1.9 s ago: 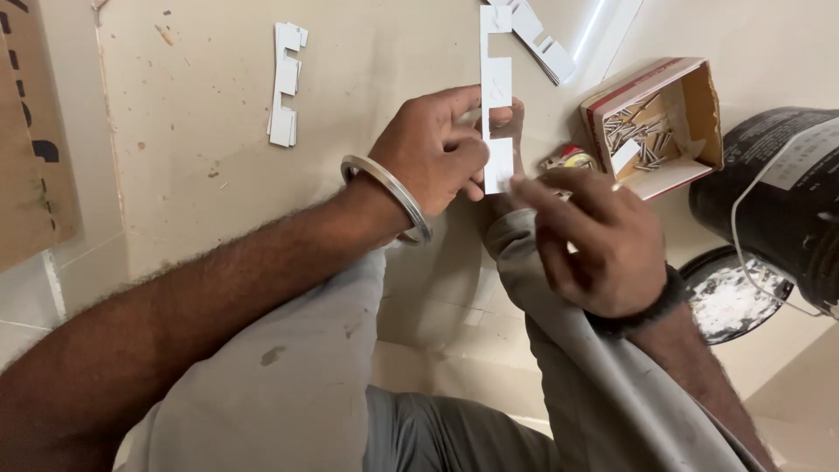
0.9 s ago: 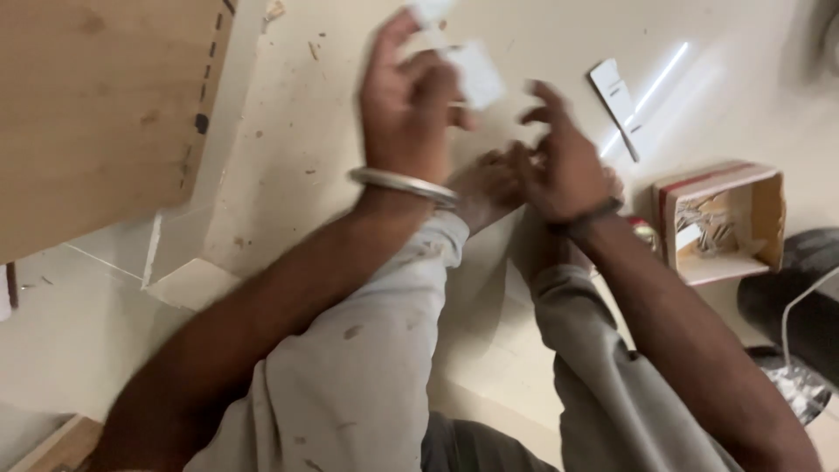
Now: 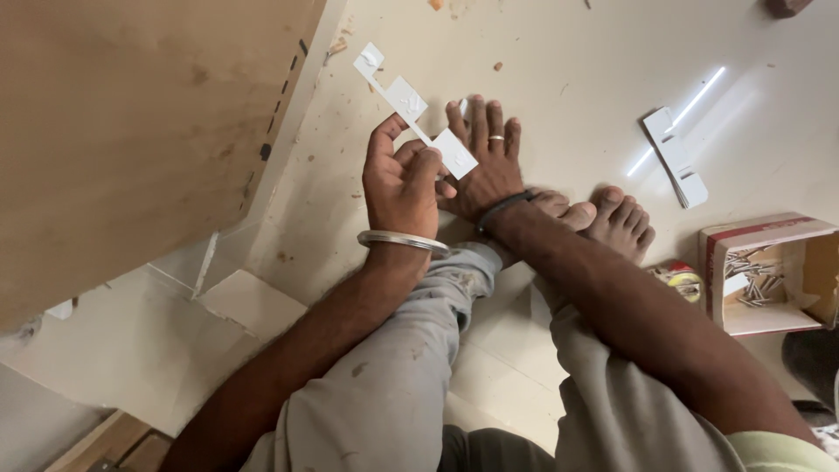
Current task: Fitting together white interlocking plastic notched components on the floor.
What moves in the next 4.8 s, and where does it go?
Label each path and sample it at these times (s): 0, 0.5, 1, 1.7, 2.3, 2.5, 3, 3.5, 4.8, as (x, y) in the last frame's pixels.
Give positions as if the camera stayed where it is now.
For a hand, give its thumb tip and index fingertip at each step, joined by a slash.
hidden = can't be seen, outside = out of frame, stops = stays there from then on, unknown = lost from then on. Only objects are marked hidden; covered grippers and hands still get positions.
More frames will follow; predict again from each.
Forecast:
white notched plastic strip: (410, 109) (452, 118) (597, 187) (618, 220) (626, 220) (633, 220) (632, 226) (628, 219) (595, 207)
white notched plastic strip: hidden (491, 135) (649, 240) (648, 234) (657, 239) (669, 240) (673, 244) (673, 246) (681, 241)
left hand: (435, 151)/(416, 118) (454, 166)/(450, 118) (560, 210)/(594, 175) (588, 239)/(616, 226) (603, 239)/(622, 232) (609, 238)/(627, 229) (609, 244)/(632, 220) (610, 237)/(628, 207) (575, 221)/(584, 200)
right hand: (431, 184)/(459, 105) (448, 209)/(500, 116) (578, 293)/(717, 212) (579, 287)/(680, 200) (586, 289)/(713, 207) (592, 298)/(734, 213) (594, 296)/(743, 215) (596, 296)/(745, 220) (728, 291)/outside

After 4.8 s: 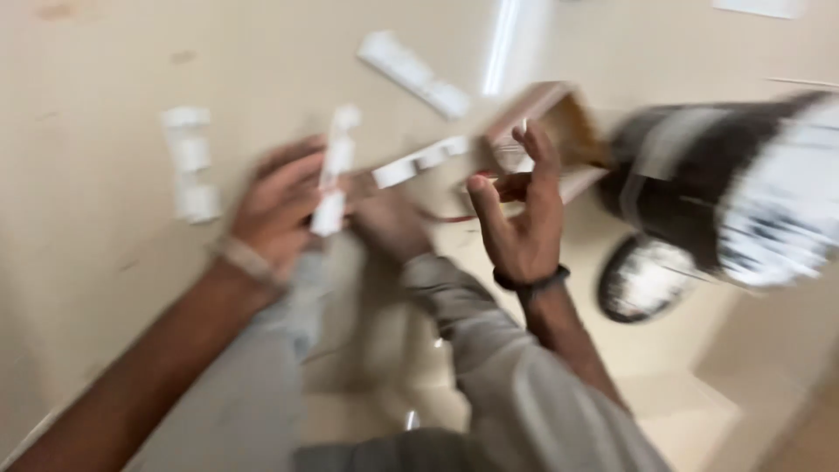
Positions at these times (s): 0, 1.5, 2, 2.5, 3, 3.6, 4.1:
white notched plastic strip: (336, 168) (397, 214) (402, 214) (401, 210) (382, 193) (380, 190) (383, 197)
left hand: (319, 191)/(327, 165) (371, 238)/(386, 194) (371, 239)/(396, 196) (372, 235)/(395, 191) (368, 229)/(375, 167) (369, 227)/(374, 162) (366, 226)/(378, 170)
right hand: (475, 189)/(547, 129) (578, 254)/(574, 214) (457, 229)/(442, 164) (447, 251)/(420, 204) (435, 284)/(394, 242) (425, 285)/(401, 219) (436, 266)/(415, 208)

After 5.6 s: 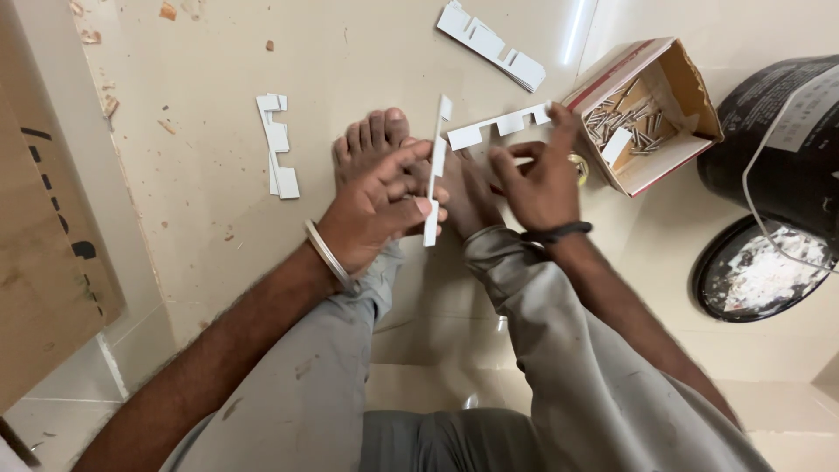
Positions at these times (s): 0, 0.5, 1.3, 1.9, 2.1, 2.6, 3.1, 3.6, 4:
white notched plastic strip: (437, 167) (424, 156) (424, 144) (427, 144) (426, 143) (418, 147) (424, 144) (431, 153) (461, 180)
white notched plastic strip: (502, 125) (511, 101) (501, 118) (425, 144) (419, 143) (412, 149) (416, 148) (420, 157) (442, 186)
left hand: (427, 204)/(431, 151) (414, 190)/(416, 139) (415, 178)/(418, 127) (427, 180)/(423, 125) (426, 181)/(418, 124) (417, 178)/(419, 129) (414, 181)/(425, 128) (419, 195)/(428, 137) (431, 219)/(454, 166)
right hand: (503, 148)/(561, 98) (455, 126)/(493, 61) (502, 149)/(543, 101) (450, 184)/(482, 109) (445, 185)/(476, 107) (435, 189)/(457, 106) (435, 230)/(457, 132) (436, 217)/(479, 130) (490, 130)/(528, 84)

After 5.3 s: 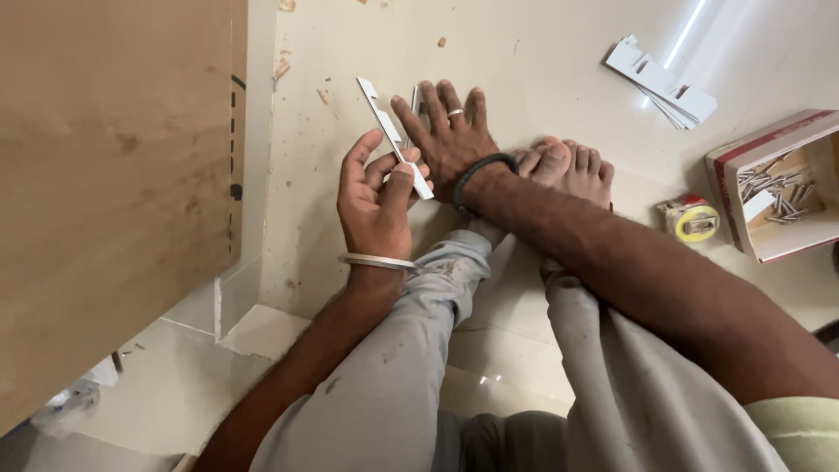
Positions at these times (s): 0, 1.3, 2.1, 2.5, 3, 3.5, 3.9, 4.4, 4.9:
white notched plastic strip: (393, 136) (523, 173) (586, 214) (581, 208) (577, 207) (575, 205) (565, 196) (563, 188) (555, 181)
white notched plastic strip: (393, 136) (523, 173) (586, 214) (581, 208) (577, 207) (575, 205) (565, 196) (563, 188) (555, 181)
white notched plastic strip: (418, 102) (626, 197) (652, 216) stops
left hand: (406, 166)/(382, 134) (511, 198)/(507, 168) (557, 229)/(571, 199) (556, 223)/(566, 190) (552, 221)/(567, 191) (554, 218)/(566, 188) (551, 212)/(560, 180) (545, 206)/(552, 171) (543, 200)/(543, 167)
right hand: (413, 165)/(401, 95) (565, 243)/(669, 152) (582, 252)/(641, 172) (619, 235)/(658, 183) (597, 253)/(605, 202) (597, 248)/(604, 198) (592, 259)/(600, 221) (573, 298)/(565, 234) (572, 279)/(571, 220)

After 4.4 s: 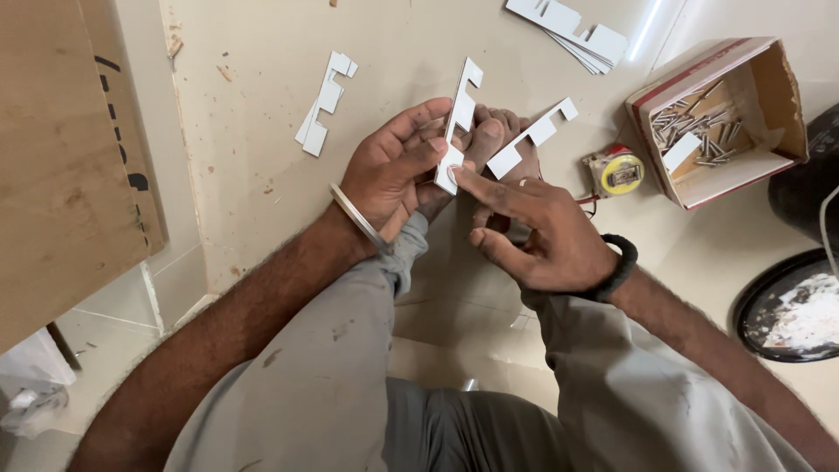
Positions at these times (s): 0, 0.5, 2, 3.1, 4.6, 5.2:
white notched plastic strip: (460, 123) (453, 118) (453, 117) (490, 151) (516, 162) (519, 173)
white notched plastic strip: (460, 123) (453, 118) (453, 117) (490, 151) (516, 162) (519, 173)
white notched plastic strip: (534, 135) (534, 135) (531, 129) (527, 157) (521, 161) (522, 173)
left hand: (440, 143)/(452, 108) (438, 138)/(444, 107) (437, 137)/(443, 105) (461, 170)/(481, 134) (494, 193)/(516, 151) (502, 221)/(507, 164)
right hand: (482, 238)/(458, 169) (482, 219)/(462, 153) (489, 180)/(591, 82) (493, 197)/(574, 87) (487, 251)/(574, 95) (477, 254)/(560, 119)

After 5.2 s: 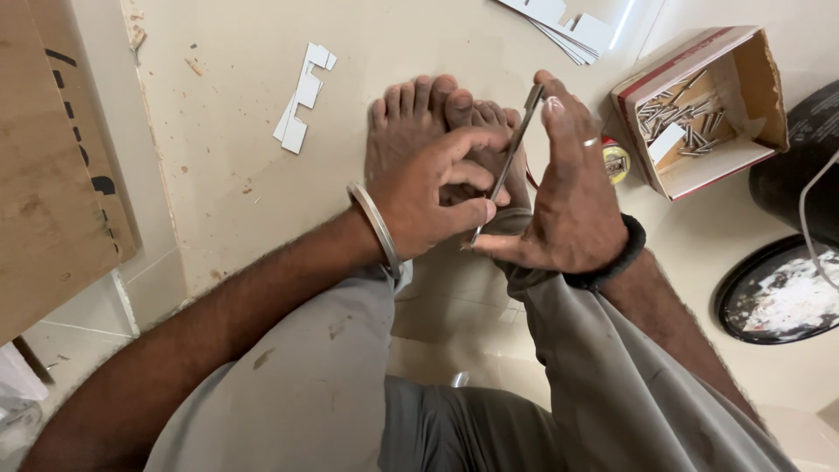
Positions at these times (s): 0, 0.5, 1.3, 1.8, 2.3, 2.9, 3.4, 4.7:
white notched plastic strip: (509, 160) (505, 159) (454, 149) (375, 128) (354, 137) (410, 184) (360, 182) (368, 190)
white notched plastic strip: (509, 160) (505, 159) (454, 149) (375, 128) (354, 137) (410, 184) (360, 182) (368, 190)
white notched plastic strip: (511, 160) (508, 159) (455, 150) (377, 129) (356, 138) (412, 184) (362, 181) (369, 189)
left hand: (492, 209)/(496, 151) (502, 200)/(483, 187) (444, 180)/(444, 177) (375, 149)/(378, 148) (342, 159)/(365, 155) (374, 208)/(411, 205) (335, 220)/(380, 216) (340, 216)/(393, 221)
right hand: (467, 244)/(549, 103) (463, 240)/(545, 116) outside outside outside (478, 156)/(394, 79) (435, 132)/(373, 76) (456, 138)/(401, 82)

